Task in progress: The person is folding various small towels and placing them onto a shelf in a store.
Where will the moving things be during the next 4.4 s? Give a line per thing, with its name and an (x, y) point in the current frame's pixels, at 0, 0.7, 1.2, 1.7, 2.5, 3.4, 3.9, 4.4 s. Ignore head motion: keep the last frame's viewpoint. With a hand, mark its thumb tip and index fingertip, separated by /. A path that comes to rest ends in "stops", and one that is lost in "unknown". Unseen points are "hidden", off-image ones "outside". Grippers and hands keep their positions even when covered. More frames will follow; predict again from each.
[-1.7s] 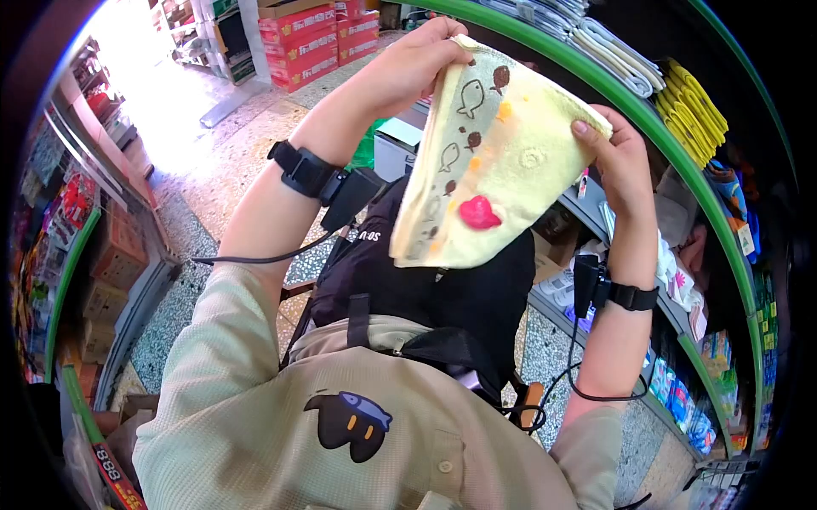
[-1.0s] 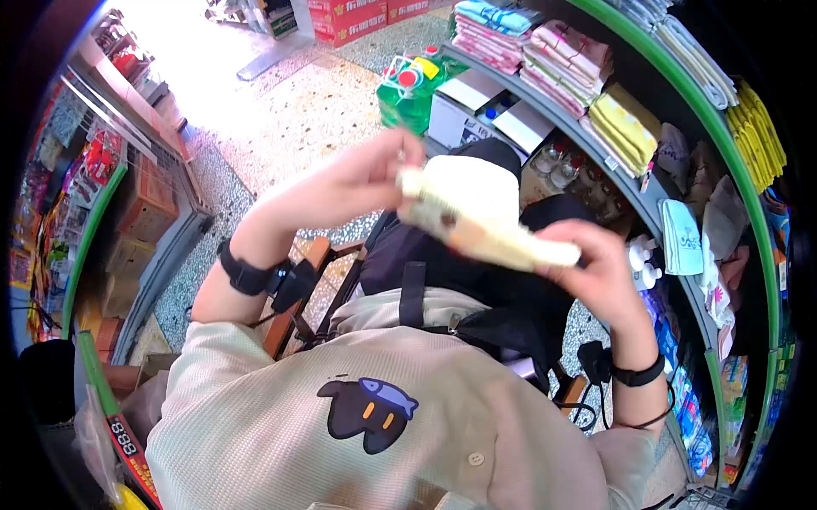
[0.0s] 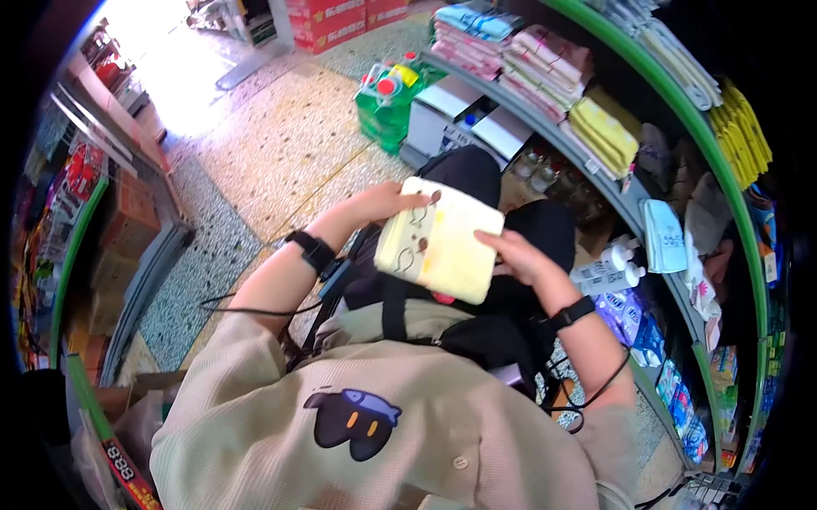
yellow towel with fish pattern: (440, 241) (569, 214) (620, 129) (605, 113) (616, 120) stops
small white scrap of paper: hidden hidden hidden hidden hidden (675, 237) (569, 214) (573, 208)
left hand: (427, 201)/(419, 206) (546, 172)/(548, 171) (614, 115)/(612, 113) (600, 105)/(593, 107) (529, 157)/(532, 155) (532, 168)/(534, 162) (567, 220)/(577, 211) (569, 213)/(572, 209)
right hand: (477, 234)/(472, 235) (602, 190)/(597, 189) (637, 98)/(651, 94) (616, 89)/(624, 80) (671, 211)/(677, 206) (670, 234)/(675, 232) (573, 226)/(579, 201) (582, 218)/(586, 194)

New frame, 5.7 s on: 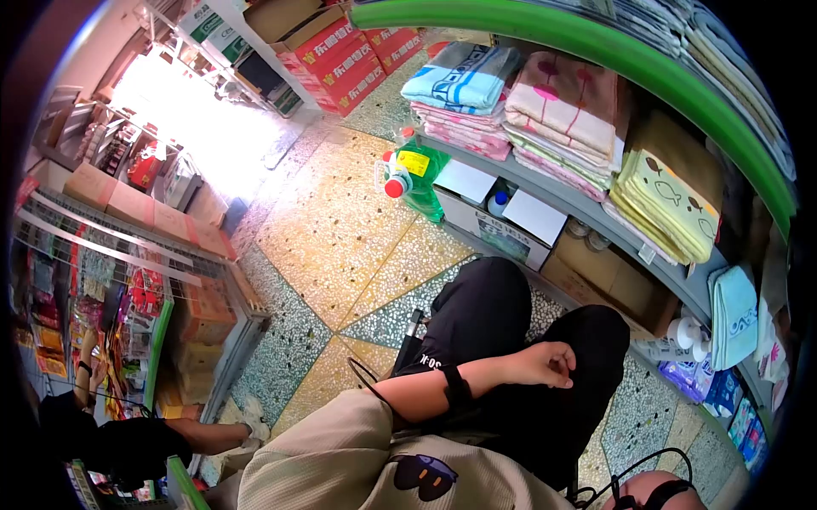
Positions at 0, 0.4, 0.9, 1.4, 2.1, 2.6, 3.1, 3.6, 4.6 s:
pale blue-white towel with blue leaf pattern: (732, 186) (732, 186) (732, 186) (732, 186) (712, 155) (753, 279) (527, 493) (485, 473) (499, 479)
left hand: (569, 384)/(571, 370) (567, 381)/(570, 369) (566, 380)/(570, 368) (568, 377)/(571, 370) (570, 372)/(571, 364) (569, 379)/(572, 369) (505, 450)/(552, 422) (480, 465)/(494, 439) (512, 472)/(522, 460)
right hand: outside outside outside (758, 255)/(748, 246) (737, 170)/(736, 164) (772, 346)/(773, 321) outside/(608, 494) (537, 486)/(578, 461) (567, 471)/(581, 452)

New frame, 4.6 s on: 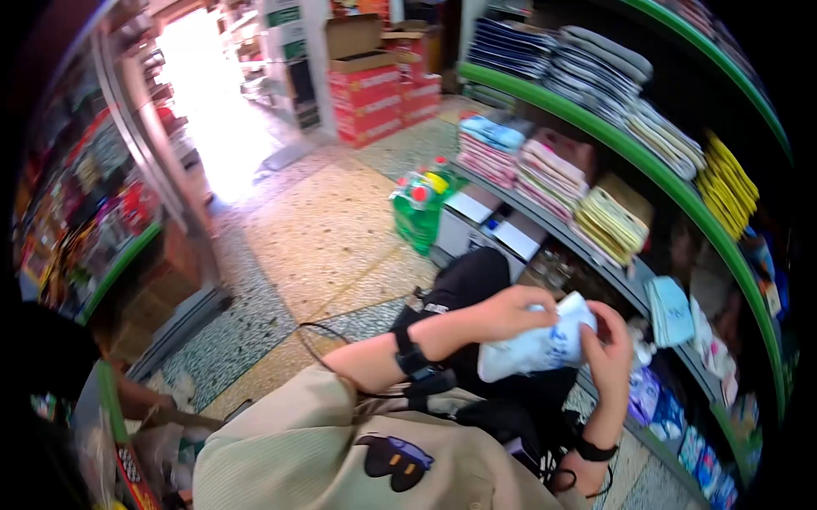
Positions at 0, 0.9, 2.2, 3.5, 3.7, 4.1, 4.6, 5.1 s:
pale blue-white towel with blue leaf pattern: (539, 342) (569, 289) (542, 340) (537, 359) (534, 358) (532, 363) (583, 325) (659, 314)
left hand: (551, 323)/(553, 320) (472, 164)/(468, 167) (582, 286)/(573, 280) (559, 321)/(554, 320) (557, 326)/(552, 321) (558, 327)/(549, 321) (526, 305)/(528, 287) (531, 301)/(540, 273)
right hand: (586, 329)/(592, 308) (703, 304)/(709, 294) (619, 283)/(612, 271) (593, 302)/(595, 294) (589, 301)/(586, 292) (586, 307)/(587, 295) (698, 243)/(695, 227) (750, 231)/(745, 214)

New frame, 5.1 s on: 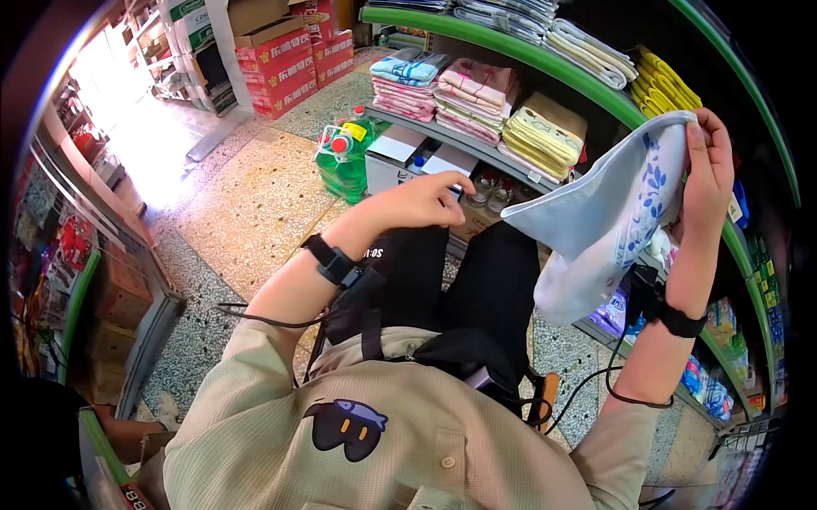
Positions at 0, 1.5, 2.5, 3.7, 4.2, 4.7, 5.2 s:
pale blue-white towel with blue leaf pattern: (606, 217) (492, 164) (480, 193) (534, 263) (524, 207) (504, 244) (484, 187)
left hand: (463, 223)/(469, 193) (392, 77)/(389, 76) (410, 89)/(404, 84) (469, 259)/(463, 265) (394, 156)/(399, 154) (508, 181)/(505, 164) (363, 94)/(378, 84)
right hand: (696, 124)/(688, 110) (650, 143)/(642, 134) (638, 164)/(632, 154) (594, 211)/(590, 193) (645, 188)/(645, 171) (540, 166)/(538, 151) (678, 157)/(655, 170)

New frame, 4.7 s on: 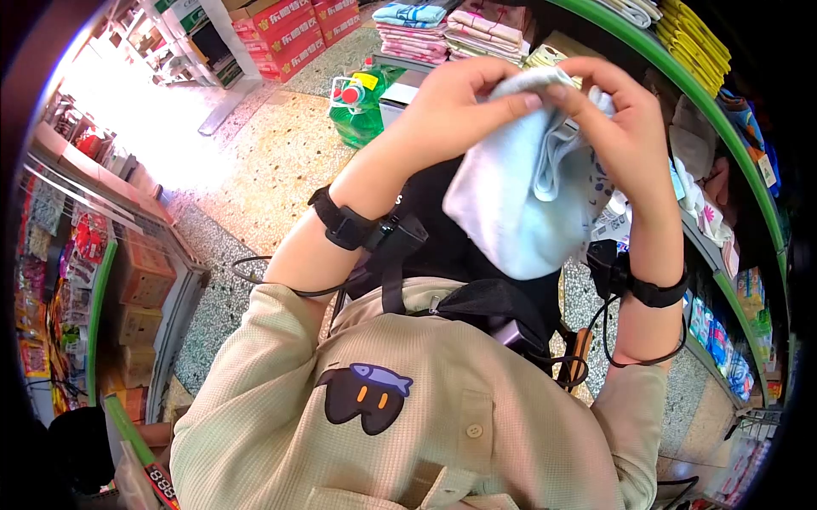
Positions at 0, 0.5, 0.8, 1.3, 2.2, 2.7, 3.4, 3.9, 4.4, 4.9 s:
pale blue-white towel with blue leaf pattern: (530, 178) (502, 115) (511, 105) (496, 90) (540, 188) (525, 121) (484, 101) (385, 130) (509, 182) (506, 149)
left hand: (529, 107)/(524, 89) (351, 27)/(368, 16) (348, 12)/(371, 12) (187, 57)/(224, 25) (581, 61)/(563, 66) outside/(497, 2) outside outside (464, 116)/(496, 126) (460, 133)/(460, 74)
right hand: (564, 87)/(560, 72) (716, 98)/(693, 108) (724, 105)/(699, 119) unknown

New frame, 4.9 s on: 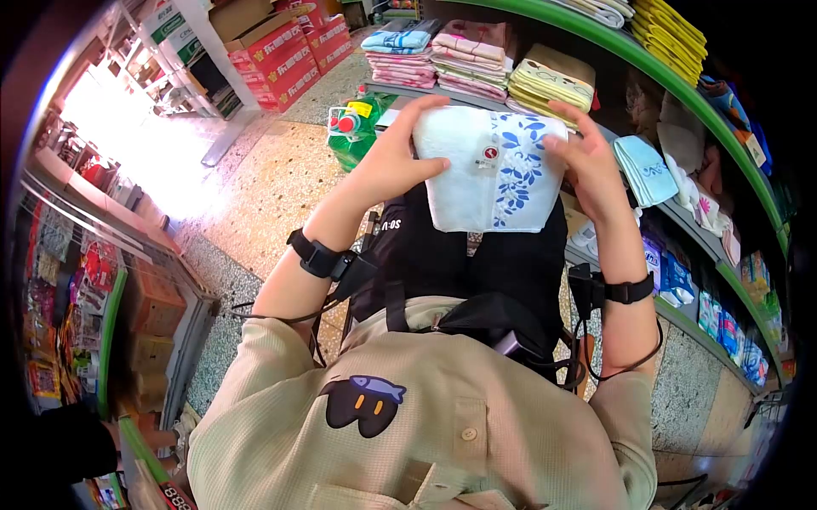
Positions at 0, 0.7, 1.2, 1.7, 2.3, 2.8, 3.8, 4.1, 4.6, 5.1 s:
pale blue-white towel with blue leaf pattern: (492, 168) (504, 175) (520, 178) (505, 178) (529, 197) (529, 222) (528, 223) (529, 223) (528, 226) (555, 202)
left hand: (448, 157)/(444, 101) (451, 128)/(455, 115) (473, 153)/(489, 162) (462, 150)/(476, 158) (498, 213)/(490, 173) (501, 237)/(499, 223) (497, 238)/(502, 222) (493, 237)/(506, 217) (510, 213)/(514, 209) (549, 187)/(553, 191)
right hand: (547, 141)/(551, 108) (560, 148)/(559, 125) (566, 146)/(553, 149) (549, 172)/(538, 166) (554, 209)/(567, 181) (554, 226)/(566, 205) (733, 197)/(728, 198) (604, 318)/(605, 321) (572, 339)/(566, 331) (570, 336)/(562, 341)

